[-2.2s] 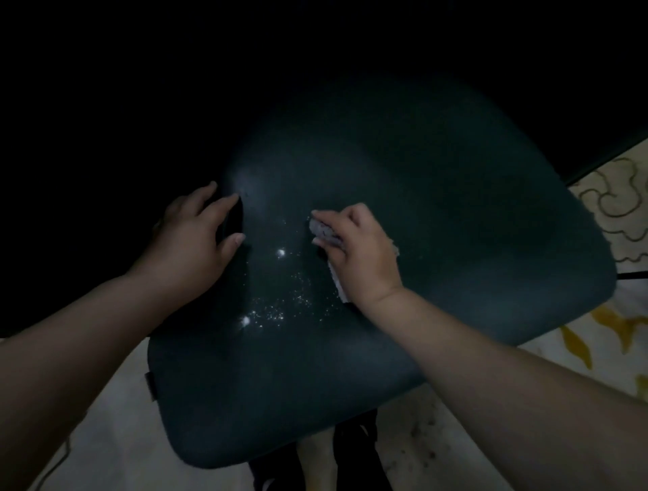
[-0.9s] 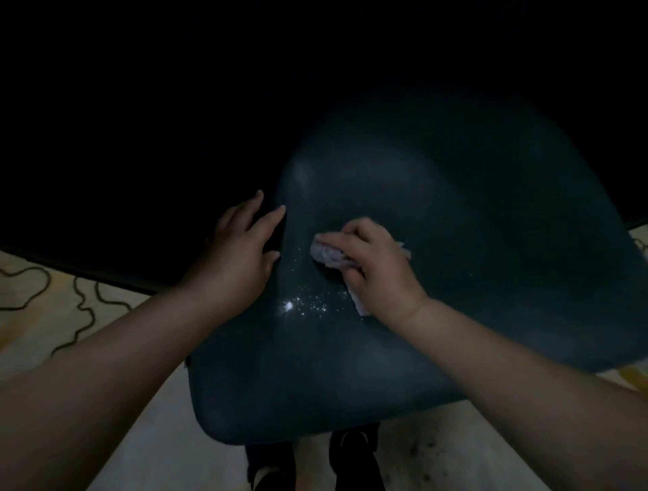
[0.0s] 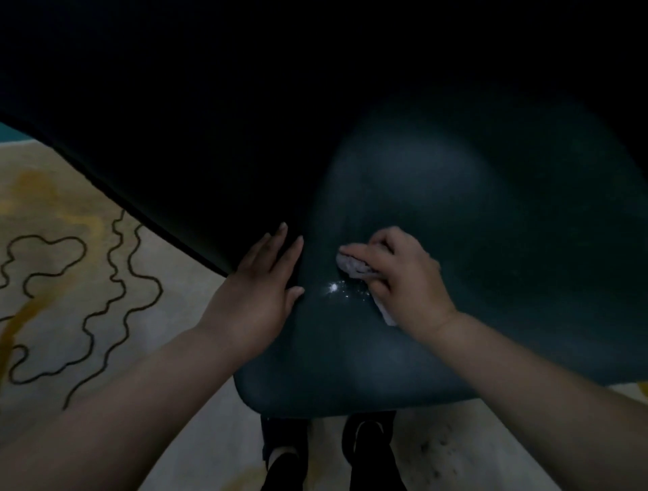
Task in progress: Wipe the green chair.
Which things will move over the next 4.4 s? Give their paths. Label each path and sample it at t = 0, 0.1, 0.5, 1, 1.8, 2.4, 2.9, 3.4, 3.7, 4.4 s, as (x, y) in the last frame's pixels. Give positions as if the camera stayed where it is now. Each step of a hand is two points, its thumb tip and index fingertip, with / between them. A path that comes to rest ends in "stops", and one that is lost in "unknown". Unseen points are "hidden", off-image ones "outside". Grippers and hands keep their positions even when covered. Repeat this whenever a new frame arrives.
gray cleaning cloth: (361, 269) (369, 247) (381, 258) (407, 268) (324, 301) (413, 269) (403, 275) (390, 281) (336, 304) (352, 294)
left hand: (302, 286)/(299, 233) (299, 290)/(296, 237) (299, 299)/(291, 243) (302, 298)/(291, 244) (298, 297)/(290, 243) (302, 296)/(295, 239) (300, 282)/(303, 232) stops
right hand: (373, 277)/(346, 247) (383, 253)/(358, 221) (392, 260)/(372, 228) (411, 277)/(413, 236) (326, 304)/(311, 274) (410, 269)/(416, 236) (394, 259)/(412, 226) (369, 294)/(399, 242) (333, 315)/(327, 275) (340, 300)/(345, 263)

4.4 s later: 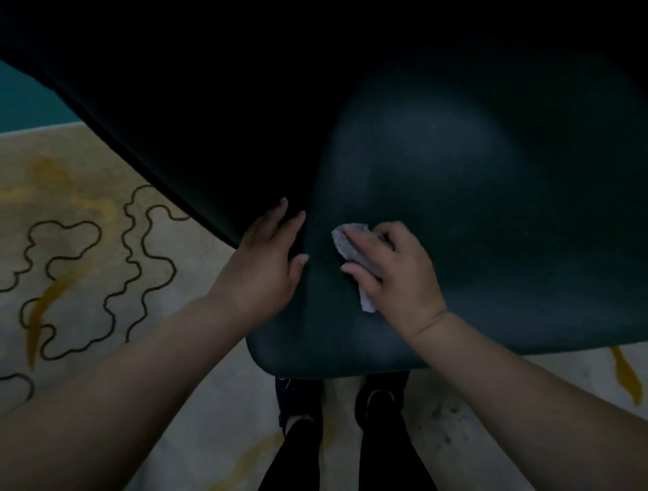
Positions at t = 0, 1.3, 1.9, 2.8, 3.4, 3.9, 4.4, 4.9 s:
gray cleaning cloth: (358, 257) (479, 252) (593, 106) hidden outside hidden outside outside
left hand: (305, 251)/(300, 205) (408, 236)/(408, 185) (498, 86)/outside unknown
right hand: (346, 263)/(351, 227) (472, 256)/(480, 224) (550, 104)/(593, 11) unknown

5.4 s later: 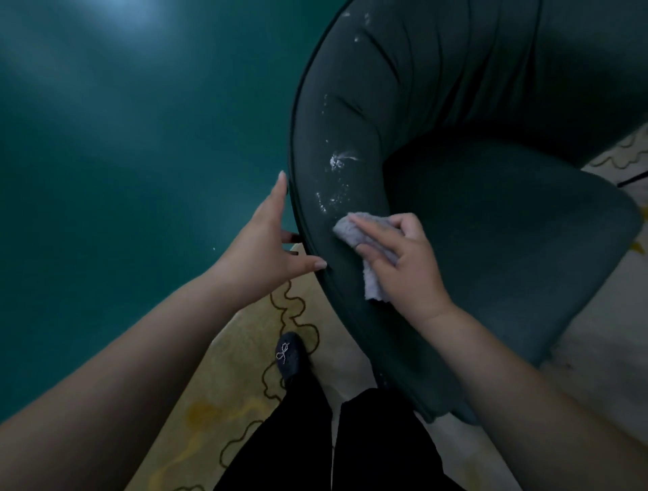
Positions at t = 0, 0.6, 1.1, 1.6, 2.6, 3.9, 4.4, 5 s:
gray cleaning cloth: (367, 244) (349, 233) (354, 206) (341, 193) (352, 140) (345, 96) (353, 65) (380, 66)
left hand: (327, 263)/(282, 168) (320, 257)/(291, 160) (325, 249)/(290, 152) (319, 228)/(289, 132) (319, 197)/(292, 102) (300, 127)/(313, 38) (315, 96)/(326, 15) (325, 79)/(338, 2)
right hand: (361, 244)/(355, 211) (339, 231)/(338, 196) (343, 206)/(345, 170) (329, 192)/(327, 158) (343, 139)/(348, 106) (340, 96)/(348, 60) (343, 63)/(356, 27) (372, 61)/(386, 31)

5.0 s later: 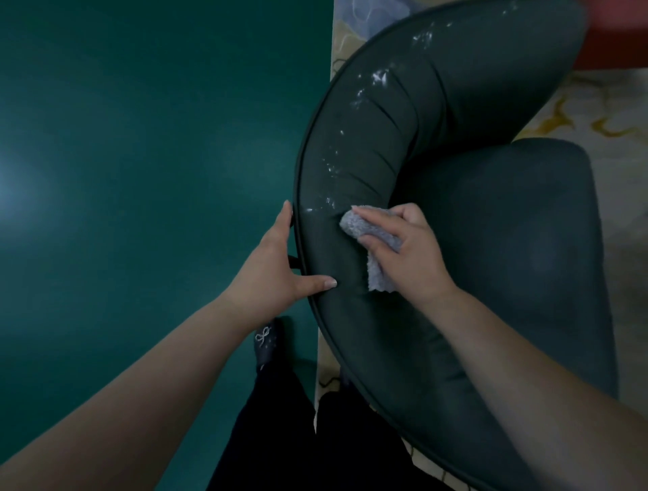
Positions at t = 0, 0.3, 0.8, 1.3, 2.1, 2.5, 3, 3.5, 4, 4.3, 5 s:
gray cleaning cloth: (375, 236) (368, 223) (340, 203) (318, 205) (322, 196) (337, 169) (348, 168) (351, 157) (359, 112) (361, 115) (374, 95)
left hand: (336, 282)/(290, 197) (326, 259)/(294, 172) (316, 242)/(300, 147) (301, 247)/(295, 147) (296, 240)/(301, 143) (306, 219)/(306, 129) (311, 205)/(311, 116) (323, 177)/(320, 101) (330, 130)/(347, 57) (335, 113)/(362, 47) (345, 99)/(378, 32)
right hand: (362, 234)/(359, 203) (359, 221)/(355, 191) (335, 206)/(321, 181) (316, 207)/(299, 188) (310, 197)/(320, 165) (323, 167)/(327, 146) (333, 168)/(336, 143) (336, 154)/(340, 132) (347, 110)/(356, 90) (351, 114)/(362, 89) (361, 93)/(373, 69)

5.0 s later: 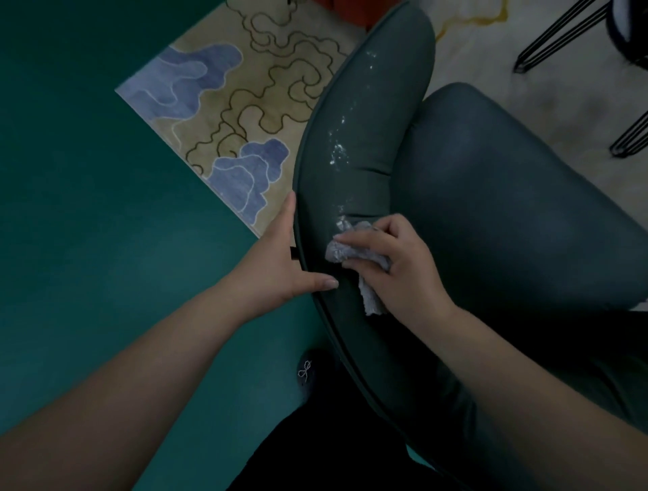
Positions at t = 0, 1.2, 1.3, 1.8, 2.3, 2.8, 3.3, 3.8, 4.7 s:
gray cleaning cloth: (362, 256) (364, 234) (356, 208) (354, 203) (352, 184) (348, 177) (341, 156) (363, 95) (389, 41)
left hand: (338, 283)/(295, 186) (341, 266)/(296, 173) (341, 266)/(298, 173) (339, 266)/(294, 172) (334, 236)/(311, 157) (328, 199)/(317, 118) (324, 179)/(324, 101) (336, 148)/(334, 77) (356, 109)/(360, 58)
right hand: (345, 261)/(339, 234) (348, 235)/(345, 214) (343, 211)/(340, 190) (336, 203)/(335, 183) (336, 180)/(338, 163) (333, 173)/(337, 153) (328, 150)/(331, 132) (351, 92)/(357, 74) (380, 36)/(387, 18)

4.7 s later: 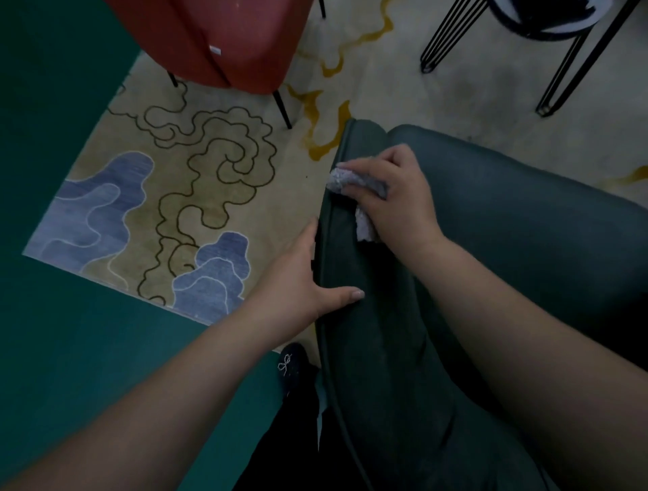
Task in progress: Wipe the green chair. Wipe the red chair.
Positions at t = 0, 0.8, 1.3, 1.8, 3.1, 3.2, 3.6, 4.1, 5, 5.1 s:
gray cleaning cloth: (358, 186) (377, 165) (397, 240) (422, 219) outside outside outside outside outside outside
left hand: (364, 292)/(332, 215) (372, 263)/(338, 168) (371, 262)/(338, 159) (314, 250)/(302, 177) outside outside outside outside outside outside
right hand: (346, 186)/(345, 162) (365, 164)/(365, 137) (380, 245)/(385, 208) (406, 214)/(410, 187) outside outside outside outside outside outside

